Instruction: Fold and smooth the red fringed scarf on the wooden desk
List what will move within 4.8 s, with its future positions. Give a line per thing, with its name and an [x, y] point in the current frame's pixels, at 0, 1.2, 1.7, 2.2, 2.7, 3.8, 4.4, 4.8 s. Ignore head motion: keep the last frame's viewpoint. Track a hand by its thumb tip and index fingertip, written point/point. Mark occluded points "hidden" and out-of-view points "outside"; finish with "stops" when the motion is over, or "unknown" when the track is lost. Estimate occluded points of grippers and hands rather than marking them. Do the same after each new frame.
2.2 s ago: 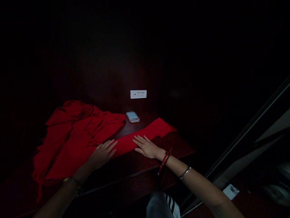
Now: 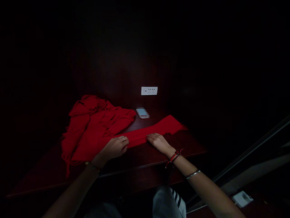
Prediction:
red fringed scarf: [137, 137] [137, 137] [137, 137] [137, 137] [137, 137] [137, 138] [143, 134] [143, 132]
left hand: [126, 145]/[128, 144] [127, 146]/[126, 146] [123, 146]/[126, 140] [123, 145]/[125, 139] [124, 145]/[125, 139] [124, 140]/[125, 141] [143, 132]/[140, 132] [146, 125]/[147, 123]
right hand: [149, 141]/[146, 139] [149, 141]/[147, 141] [139, 145]/[136, 136] [149, 140]/[150, 130] [154, 137]/[157, 128] [151, 141]/[148, 139] [151, 140]/[149, 139] [151, 137]/[147, 131]

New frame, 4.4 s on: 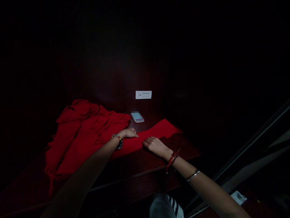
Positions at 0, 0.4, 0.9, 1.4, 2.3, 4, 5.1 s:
red fringed scarf: [137, 140] [137, 139] [138, 142] [149, 128] [166, 128] [141, 127] [149, 126]
left hand: [138, 137]/[135, 137] [141, 130]/[142, 128] [134, 135]/[136, 130] [148, 117]/[150, 113] [166, 121]/[164, 118] [130, 123]/[128, 122] [144, 132]/[146, 125]
right hand: [146, 145]/[145, 145] [147, 143]/[142, 137] [149, 142]/[142, 138] [160, 128]/[154, 121] [176, 121]/[174, 117] [151, 130]/[144, 126] [153, 125]/[150, 123]

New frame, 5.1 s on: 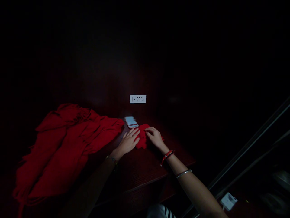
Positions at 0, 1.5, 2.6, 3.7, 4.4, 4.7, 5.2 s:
red fringed scarf: [143, 136] [143, 125] [142, 133] [108, 152] [106, 150] [109, 153] [110, 152]
left hand: [139, 140]/[141, 132] [132, 132]/[131, 127] [125, 139]/[126, 139] unknown
right hand: [148, 132]/[144, 130] [147, 116]/[145, 113] [137, 146]/[132, 141] [150, 144]/[148, 133] [156, 142]/[155, 131] [171, 135]/[168, 132] [160, 148]/[158, 133]

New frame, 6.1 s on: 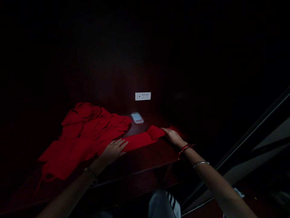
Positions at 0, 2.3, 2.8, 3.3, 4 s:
red fringed scarf: [116, 144] [124, 124] [126, 124] [130, 126] [134, 130]
left hand: [125, 152]/[128, 143] [108, 122]/[106, 123] [88, 139]/[86, 138] [134, 147]/[135, 149] [131, 136]/[135, 130]
right hand: [166, 134]/[161, 128] [163, 119]/[165, 118] [171, 128]/[171, 128] [144, 142]/[144, 140] [140, 148]/[139, 138]

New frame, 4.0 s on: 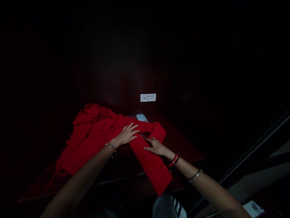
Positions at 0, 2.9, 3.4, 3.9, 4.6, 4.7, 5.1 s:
red fringed scarf: [138, 131] [114, 115] [121, 139] [115, 139] [111, 139] stops
left hand: [135, 136]/[140, 131] [70, 106]/[68, 106] unknown
right hand: [144, 149]/[144, 139] [170, 103]/[167, 101] [160, 130]/[159, 130] [160, 134]/[156, 131] [164, 130]/[164, 126] [161, 131]/[160, 126] [155, 139]/[152, 137]

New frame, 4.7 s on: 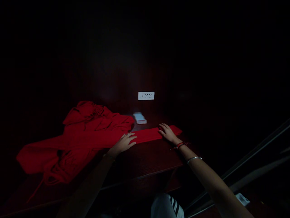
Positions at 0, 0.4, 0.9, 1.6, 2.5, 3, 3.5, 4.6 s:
left hand: [135, 143]/[136, 137] [128, 142]/[134, 140] [126, 143]/[130, 142] [126, 144]/[130, 144] [143, 141]/[145, 135] stops
right hand: [159, 131]/[159, 126] [153, 139]/[150, 137] [156, 140]/[154, 140] [157, 140]/[155, 140] [170, 137]/[168, 132] [180, 135]/[178, 135] [182, 135]/[179, 133] [178, 134]/[173, 127]

